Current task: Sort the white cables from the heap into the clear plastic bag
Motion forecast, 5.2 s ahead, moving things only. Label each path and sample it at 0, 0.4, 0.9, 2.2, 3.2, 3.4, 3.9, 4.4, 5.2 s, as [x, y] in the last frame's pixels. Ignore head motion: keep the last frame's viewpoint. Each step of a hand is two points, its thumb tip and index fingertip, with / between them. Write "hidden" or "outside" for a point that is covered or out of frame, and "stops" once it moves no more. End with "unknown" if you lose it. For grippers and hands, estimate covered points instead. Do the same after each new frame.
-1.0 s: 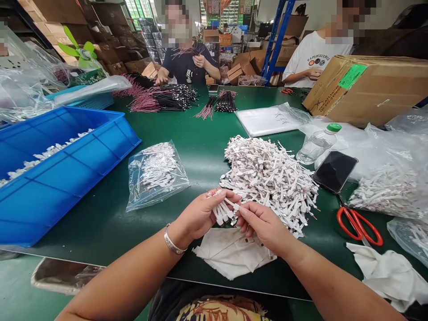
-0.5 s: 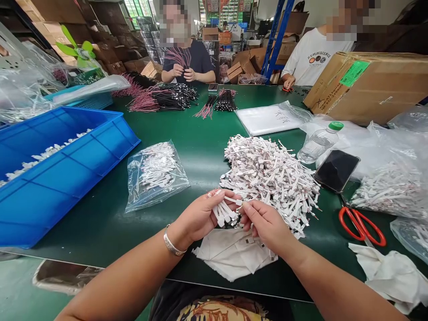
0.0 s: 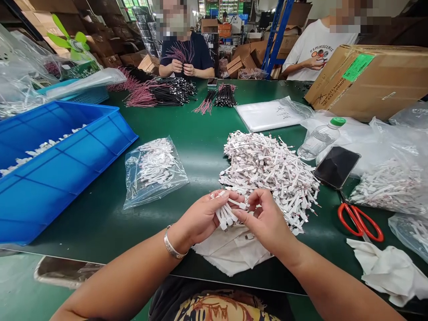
left hand: [230, 194]/[240, 198] [232, 197]/[242, 200] [224, 189]/[235, 191] [223, 188]/[233, 190] [224, 190]/[234, 191] [223, 190]/[231, 190] [222, 188]/[232, 187] [223, 191]/[237, 190] [223, 189]/[234, 187]
right hand: [236, 210]/[249, 205] [246, 203]/[247, 191] [237, 211]/[239, 227] [235, 212]/[235, 225] [236, 211]/[235, 221] [240, 206]/[238, 216] [231, 216]/[234, 227] [227, 220]/[222, 222] [234, 213]/[234, 223]

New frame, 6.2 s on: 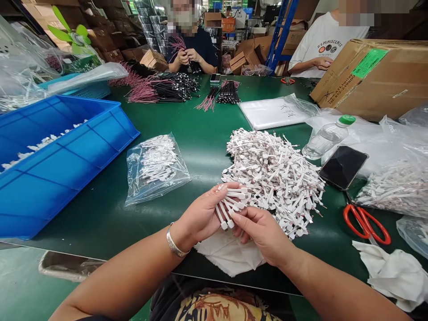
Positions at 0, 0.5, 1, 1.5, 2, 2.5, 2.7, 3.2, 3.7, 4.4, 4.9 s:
bundle of white cables: [230, 205] [229, 205] [230, 206] [230, 206] [230, 207] [230, 208] [231, 208] [238, 212] [249, 227] [239, 216] [236, 215]
left hand: [227, 187]/[239, 186] [226, 186]/[237, 186] [225, 186]/[237, 185] [226, 188]/[237, 187] [229, 190]/[239, 189] [230, 191]/[241, 190] [231, 190]/[242, 191] [246, 212]/[259, 203] [256, 289]/[268, 209] [217, 180]/[225, 174] [227, 193]/[235, 180]
right hand: [234, 214]/[235, 228] [232, 220]/[231, 228] [226, 246]/[232, 267] [249, 200]/[250, 213] [247, 198]/[242, 217] [241, 208]/[241, 221] [241, 208]/[243, 219] [257, 204]/[225, 239] [241, 239]/[233, 244] [235, 226]/[226, 233] [233, 223]/[225, 228]

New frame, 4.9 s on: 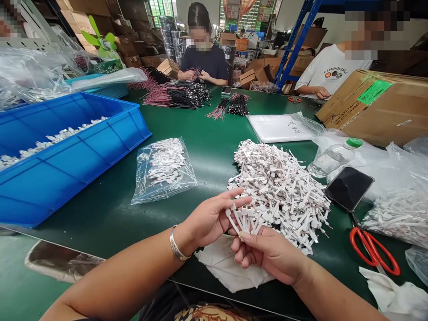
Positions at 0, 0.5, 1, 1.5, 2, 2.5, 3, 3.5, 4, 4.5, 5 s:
bundle of white cables: [245, 225] [244, 220] [247, 221] [248, 222] [246, 225] [244, 231] [244, 230] [241, 234] [236, 242] [238, 240] [239, 240]
left hand: [237, 201]/[244, 189] [231, 203]/[239, 189] [241, 202]/[240, 195] [239, 205]/[240, 200] [243, 206]/[242, 207] [243, 209]/[244, 208] [244, 216]/[252, 212] [248, 210]/[249, 214] [250, 219]/[257, 216] [248, 217]/[250, 219] [249, 215]/[251, 219]
right hand: [241, 233]/[232, 237] [243, 225]/[237, 245] [243, 225]/[239, 241] [243, 226]/[241, 244] [242, 229]/[239, 243] [240, 235]/[241, 261] [243, 234]/[242, 254] [241, 236]/[239, 254] [234, 254]/[232, 272] [236, 252]/[227, 262] [236, 251]/[241, 275]

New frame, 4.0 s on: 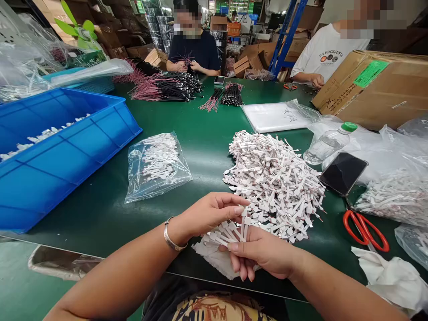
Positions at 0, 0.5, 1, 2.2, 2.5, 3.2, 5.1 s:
bundle of white cables: [231, 234] [232, 231] [233, 231] [243, 211] [245, 210] [242, 210] hidden
left hand: [243, 210]/[251, 207] [241, 208]/[244, 210] [243, 206]/[245, 210] [231, 215]/[231, 215] [238, 209]/[230, 202] [233, 193]/[230, 204] [256, 269]/[274, 237]
right hand: [228, 245]/[228, 262] [230, 243]/[222, 253] [230, 242]/[236, 264] [240, 210]/[234, 216] [241, 211]/[241, 222] [242, 211]/[238, 223] [235, 243]/[233, 253]

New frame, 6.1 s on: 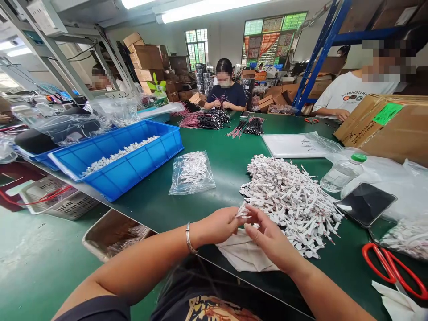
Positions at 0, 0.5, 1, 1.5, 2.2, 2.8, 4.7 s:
bundle of white cables: [242, 214] [231, 208] [182, 186] [185, 183] hidden hidden hidden
left hand: [244, 223]/[245, 229] [214, 220]/[217, 205] [176, 182]/[179, 185] [176, 183]/[179, 185] [175, 183]/[178, 186] [174, 182]/[177, 184] [205, 190]/[202, 189]
right hand: [245, 225]/[242, 211] [229, 202]/[221, 205] [187, 189]/[187, 189] [187, 189]/[191, 183] [204, 203]/[202, 205] [187, 190]/[190, 188] [177, 216]/[185, 190]

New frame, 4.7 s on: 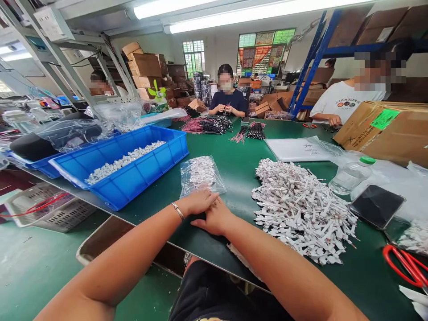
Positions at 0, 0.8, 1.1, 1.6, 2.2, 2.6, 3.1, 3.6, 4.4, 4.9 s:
small bunch of white cables: hidden hidden hidden hidden hidden hidden [273, 185] [255, 179] [279, 217] [278, 230]
left hand: [218, 195]/[213, 194] [221, 183]/[209, 172] [220, 179]/[209, 169] [221, 186]/[210, 179] [270, 192]/[274, 185] [274, 189]/[275, 187] [269, 191]/[270, 189] [253, 182]/[252, 187] [282, 222]/[289, 219] [280, 241]/[281, 252]
right hand: [192, 224]/[197, 196] [190, 223]/[202, 194] [190, 223]/[202, 195] [200, 241]/[208, 211] [277, 206]/[280, 216] [280, 207]/[283, 218] [273, 200]/[281, 181] [268, 205]/[276, 185] [271, 212]/[260, 199] [265, 235]/[257, 204]

